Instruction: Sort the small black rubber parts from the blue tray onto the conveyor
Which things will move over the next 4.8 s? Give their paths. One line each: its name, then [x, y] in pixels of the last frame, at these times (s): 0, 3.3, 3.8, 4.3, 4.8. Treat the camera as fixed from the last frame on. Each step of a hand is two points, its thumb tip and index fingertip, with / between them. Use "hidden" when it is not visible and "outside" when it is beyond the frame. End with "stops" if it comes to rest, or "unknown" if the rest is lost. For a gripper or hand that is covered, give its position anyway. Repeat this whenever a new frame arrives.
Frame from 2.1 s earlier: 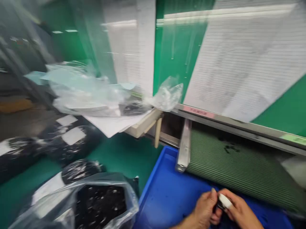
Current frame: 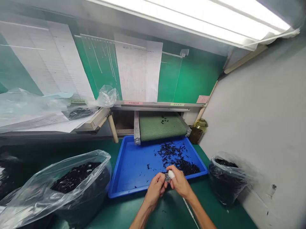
thin metal ruler: [191, 212] hidden hidden [188, 184] [187, 181]
small black rubber ring: hidden [168, 156] [163, 176] [158, 182] [158, 182]
left hand: [165, 174]/[166, 184] [169, 157]/[167, 155] [164, 179]/[164, 174] [158, 186]/[157, 180] [158, 187]/[159, 182]
right hand: [173, 176]/[166, 172] [188, 188]/[182, 183] [178, 183]/[169, 177] [176, 186]/[161, 180] [171, 183]/[161, 180]

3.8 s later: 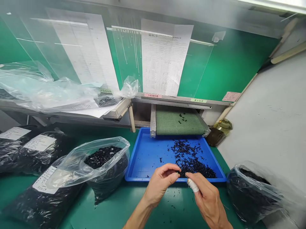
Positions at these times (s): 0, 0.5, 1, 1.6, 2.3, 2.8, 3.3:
small black rubber ring: [179, 172] [173, 177] [173, 177] [173, 177] hidden hidden hidden
left hand: [180, 175]/[179, 170] [174, 181]/[173, 175] [173, 182]/[174, 177] [174, 180]/[175, 178] [177, 139]/[176, 137] [188, 119]/[187, 119] [192, 137]/[191, 141]
right hand: [195, 183]/[185, 175] [193, 186]/[177, 175] [187, 182]/[176, 176] [188, 180]/[177, 175] [186, 184]/[177, 174] unknown

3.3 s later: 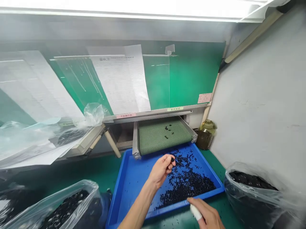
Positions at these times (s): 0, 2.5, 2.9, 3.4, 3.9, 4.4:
left hand: [172, 155]/[174, 159] [168, 129]/[168, 129] [174, 127]/[174, 129] [177, 163]/[177, 159] [165, 218]/[168, 207] outside/[167, 221]

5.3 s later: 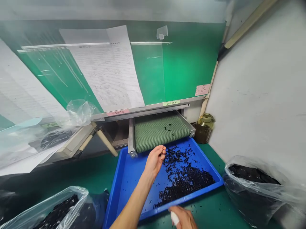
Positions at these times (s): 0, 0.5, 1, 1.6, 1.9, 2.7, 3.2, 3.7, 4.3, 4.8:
small bunch of black rubber parts: [168, 128] [169, 125] [177, 162] [184, 215] [177, 223] [168, 212] [164, 207] [160, 220] outside outside
left hand: [164, 148]/[164, 148] [174, 122]/[173, 123] [180, 157]/[182, 161] [182, 219]/outside [173, 223]/outside [167, 211]/[168, 223] [163, 202]/[166, 200] [148, 213]/[163, 203] outside/[157, 220] outside/[152, 224]

